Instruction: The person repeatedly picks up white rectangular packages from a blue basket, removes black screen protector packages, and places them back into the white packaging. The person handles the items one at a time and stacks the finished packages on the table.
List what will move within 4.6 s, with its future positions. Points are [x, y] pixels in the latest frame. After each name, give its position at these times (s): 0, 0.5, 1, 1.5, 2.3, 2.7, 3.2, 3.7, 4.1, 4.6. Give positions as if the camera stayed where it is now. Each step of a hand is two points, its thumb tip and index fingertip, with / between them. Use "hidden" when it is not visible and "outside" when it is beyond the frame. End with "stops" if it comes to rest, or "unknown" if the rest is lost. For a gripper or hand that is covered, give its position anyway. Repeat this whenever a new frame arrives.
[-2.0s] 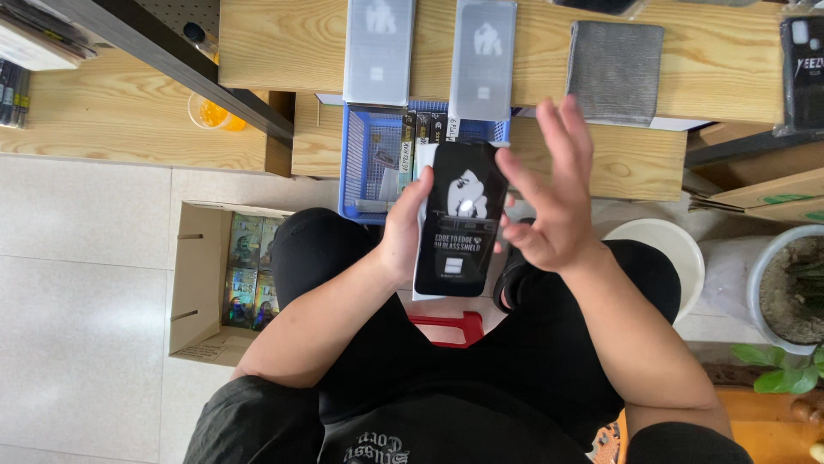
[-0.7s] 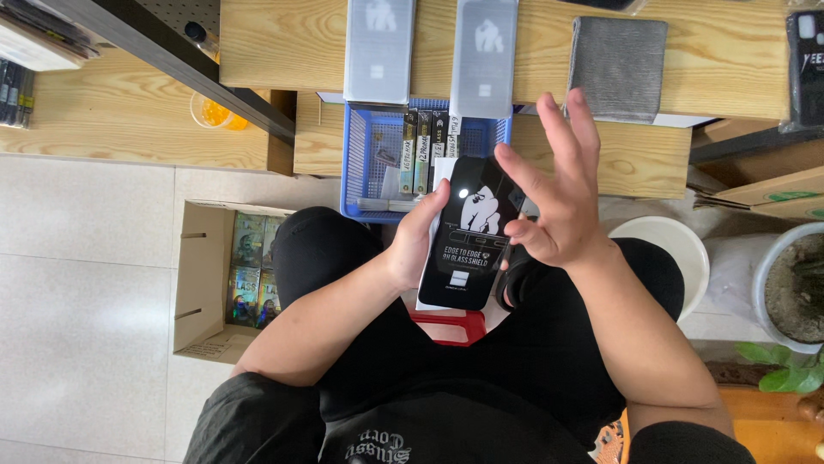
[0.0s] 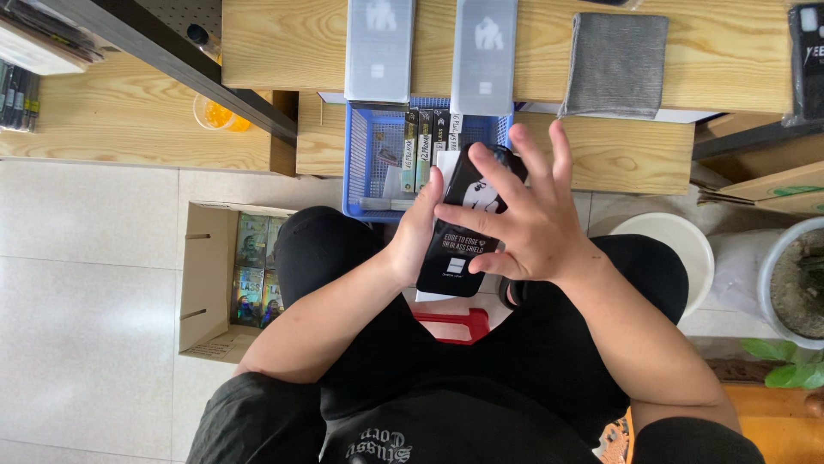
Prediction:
black screen protector: [469, 222] [479, 239] [476, 212] [472, 211] [414, 159] [382, 143] [415, 158] [416, 161] [402, 159] [400, 160]
white translucent sleeve: [445, 165] [463, 184] [439, 169] [428, 160] [427, 248] [406, 230] [404, 214] [406, 218] [404, 238] [403, 239]
left hand: [434, 145]/[505, 165] [472, 206]/[511, 213] [444, 165]/[513, 176] [440, 164]/[506, 169] [366, 119]/[440, 108] [330, 118]/[407, 88] [364, 137]/[372, 85] [360, 141]/[367, 88] [340, 135]/[360, 83] [340, 129]/[369, 86]
right hand: [466, 277]/[433, 212] [502, 246]/[479, 164] [520, 218]/[513, 128] [534, 207]/[522, 120] [476, 272]/[456, 187] [478, 287]/[441, 214] [466, 306]/[432, 242] [475, 306]/[442, 247] [494, 285]/[457, 224] [502, 286]/[466, 216]

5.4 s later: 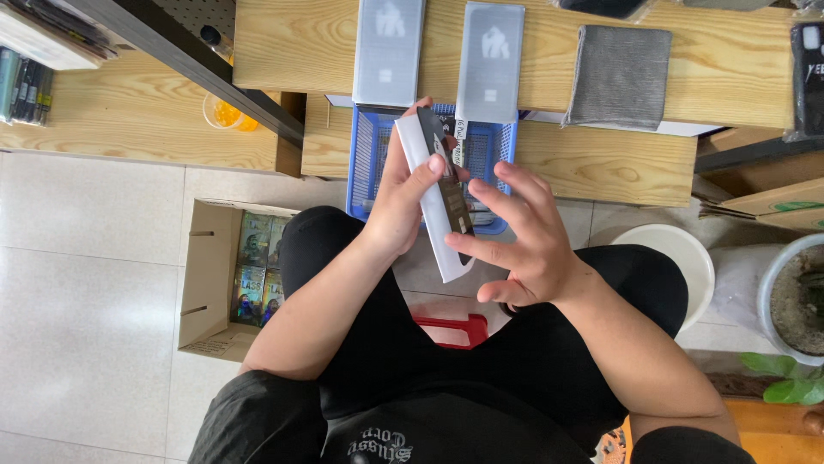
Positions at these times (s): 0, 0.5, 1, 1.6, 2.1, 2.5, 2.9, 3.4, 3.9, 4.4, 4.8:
black screen protector: [448, 184] [485, 206] [492, 215] [569, 185] [565, 189] [563, 194] [568, 191] [603, 154] [517, 160] hidden hidden
white translucent sleeve: [431, 206] [469, 220] [481, 205] [471, 186] [488, 193] [486, 194] [484, 178] [496, 178] [487, 191] [484, 217] [481, 209]
left hand: [440, 158]/[426, 103] [498, 236]/[481, 139] [511, 230]/[489, 139] [440, 156]/[448, 171] [465, 164]/[461, 177] [467, 166]/[459, 179] [461, 179]/[448, 187] [453, 190]/[471, 179] [485, 189]/[486, 187] [487, 186]/[481, 198] [473, 168]/[468, 176]
right hand: [488, 300]/[446, 240] [507, 258]/[483, 183] [489, 206]/[492, 138] [652, 147]/[571, 153] [642, 144]/[544, 147] [647, 154]/[525, 153] [652, 166]/[552, 128] [695, 142]/[667, 90] [514, 184]/[542, 126] [496, 192]/[503, 156] [475, 198]/[481, 162]

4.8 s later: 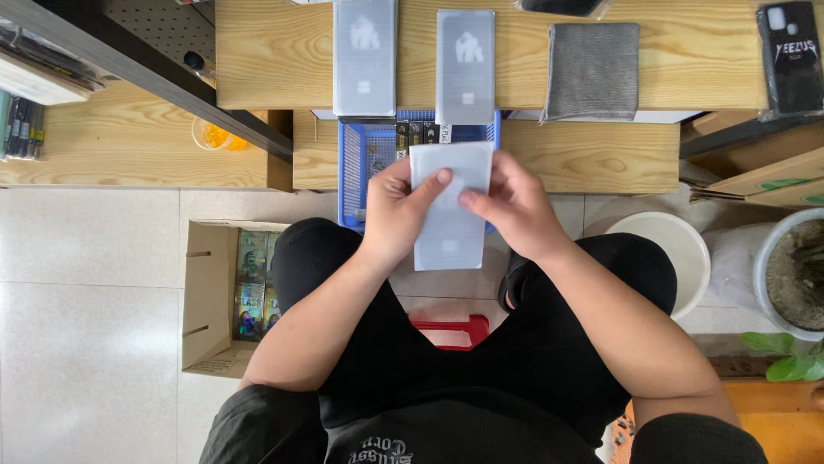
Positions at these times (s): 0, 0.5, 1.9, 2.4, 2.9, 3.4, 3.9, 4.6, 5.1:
white translucent sleeve: [451, 206] [434, 188] [366, 70] [371, 51] stops
black screen protector: hidden hidden hidden hidden hidden hidden [470, 98] [512, 152] [561, 127]
white translucent sleeve: [465, 67] [465, 67] [465, 67] [469, 60] [477, 86] [438, 161] [466, 174] [499, 230] [496, 244]
left hand: [452, 168]/[448, 176] [391, 141]/[408, 154] [366, 56]/[345, 37] [367, 40]/[343, 25] [420, 68]/[371, 29] [408, 124]/[464, 80] [441, 146]/[510, 158] [477, 191]/[549, 217] [483, 218]/[547, 232]
right hand: [456, 197]/[460, 162] [414, 236]/[408, 244] [475, 111]/[496, 128] [474, 102]/[491, 136] [490, 127]/[497, 147] [447, 216]/[447, 237] [447, 223]/[445, 233] [542, 161]/[482, 121] [652, 59]/[590, 39]

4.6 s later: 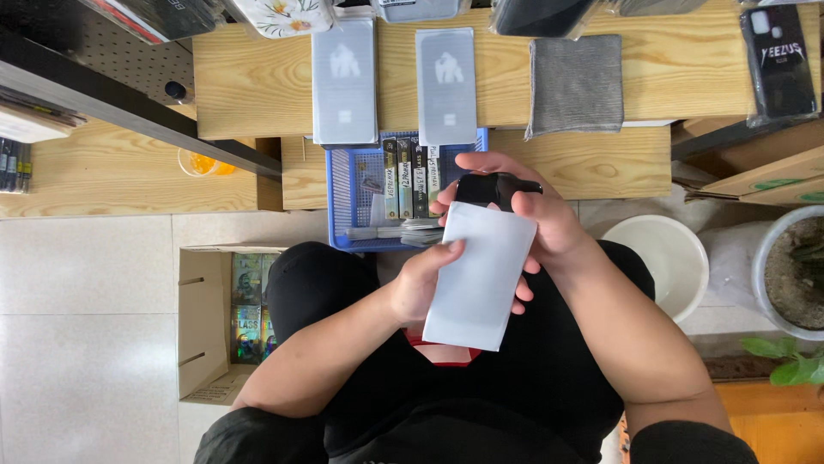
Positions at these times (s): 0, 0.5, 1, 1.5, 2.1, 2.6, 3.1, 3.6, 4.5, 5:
black screen protector: [491, 191] [540, 159] [463, 230] [440, 250] [427, 240] [398, 219] [424, 235] [438, 256] [429, 246] [442, 252]
white translucent sleeve: [479, 276] [479, 290] [458, 324] [401, 185] [385, 175] [349, 158] [382, 172] [404, 186] [394, 181] [410, 185]
left hand: [457, 231]/[534, 250] [465, 258]/[533, 264] [424, 198]/[508, 216] [398, 192]/[478, 211] [383, 180]/[444, 183] [340, 156]/[429, 161] [378, 179]/[453, 185] [405, 187]/[466, 208] [391, 178]/[470, 196] [410, 198]/[473, 208]
right hand: [519, 203]/[459, 158] [627, 91]/[564, 70] [541, 131]/[482, 120] [492, 178]/[446, 158] [451, 263]/[417, 188] [425, 362]/[381, 298] [458, 307]/[415, 252] [485, 234]/[459, 162] [448, 289]/[410, 229] [477, 248]/[461, 163]

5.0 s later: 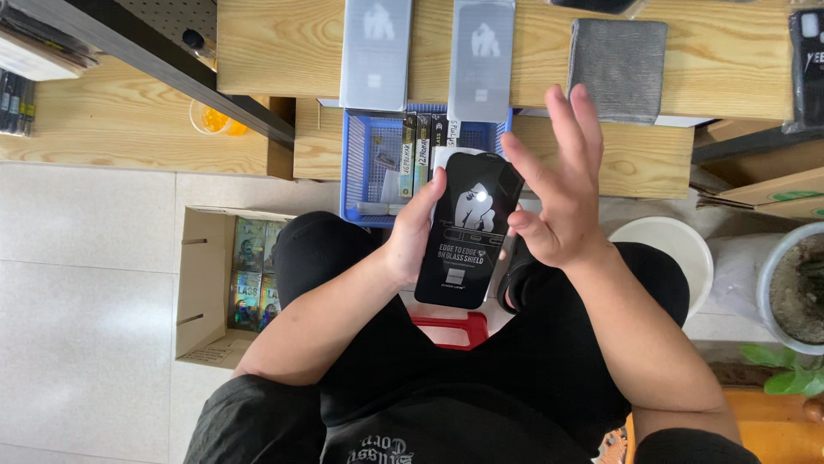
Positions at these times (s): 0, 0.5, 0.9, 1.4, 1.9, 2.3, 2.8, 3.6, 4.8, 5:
black screen protector: [469, 229] [448, 209] [467, 237] [468, 225] [455, 215] [458, 202] [436, 187] [371, 143] [383, 159] [402, 160]
white translucent sleeve: [442, 157] [412, 141] [454, 171] [441, 162] [419, 154] [416, 196] [401, 203] [381, 225] [407, 235] [409, 238]
left hand: [442, 170]/[504, 187] [403, 147]/[486, 158] [448, 179]/[496, 179] [435, 169]/[504, 190] [415, 166]/[488, 170] [414, 139]/[483, 150] [392, 127]/[450, 130] [293, 110]/[373, 75] [302, 119]/[353, 73] [329, 115]/[375, 80]
right hand: [511, 226]/[502, 136] [445, 307]/[404, 254] [485, 256]/[448, 188] [496, 221]/[488, 137] [485, 213]/[479, 134] [493, 200]/[493, 116] [490, 216]/[470, 141] [482, 264]/[446, 198] [468, 285]/[451, 210] [459, 297]/[439, 230]

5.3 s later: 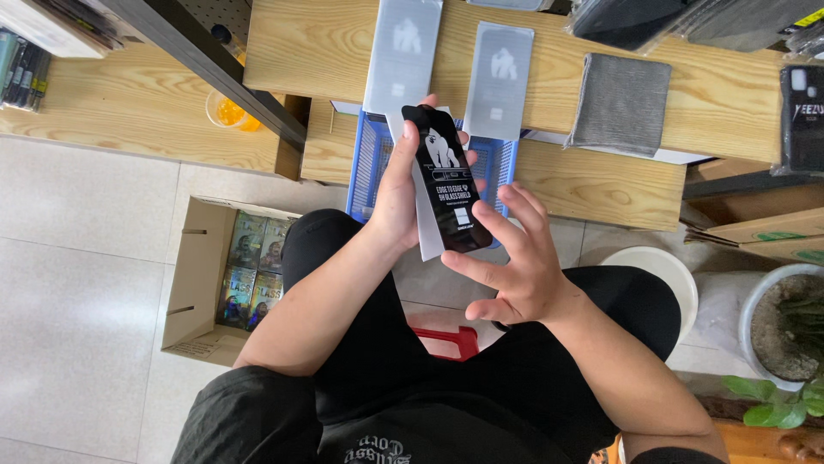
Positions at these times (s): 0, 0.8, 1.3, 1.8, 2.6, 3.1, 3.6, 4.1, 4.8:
black screen protector: [447, 179] [497, 225] [508, 217] [568, 199] [570, 196] [567, 200] [600, 195] [607, 166] hidden
white translucent sleeve: [425, 217] [482, 202] [483, 184] [460, 189] [471, 190] [468, 196] [485, 180] [496, 184] [491, 219]
left hand: [410, 123]/[437, 100] [522, 247]/[516, 151] [507, 199]/[492, 130] [453, 150]/[468, 168] [471, 160]/[469, 169] [465, 163]/[460, 177] [478, 177]/[465, 190] [471, 189]/[491, 178] [498, 187]/[498, 193]
right hand: [469, 327]/[441, 261] [531, 251]/[508, 179] [537, 191]/[525, 145] [651, 175]/[568, 126] [641, 156]/[555, 130] [644, 164]/[561, 126] [686, 178]/[614, 121] [694, 162]/[678, 112] [501, 204]/[522, 155]

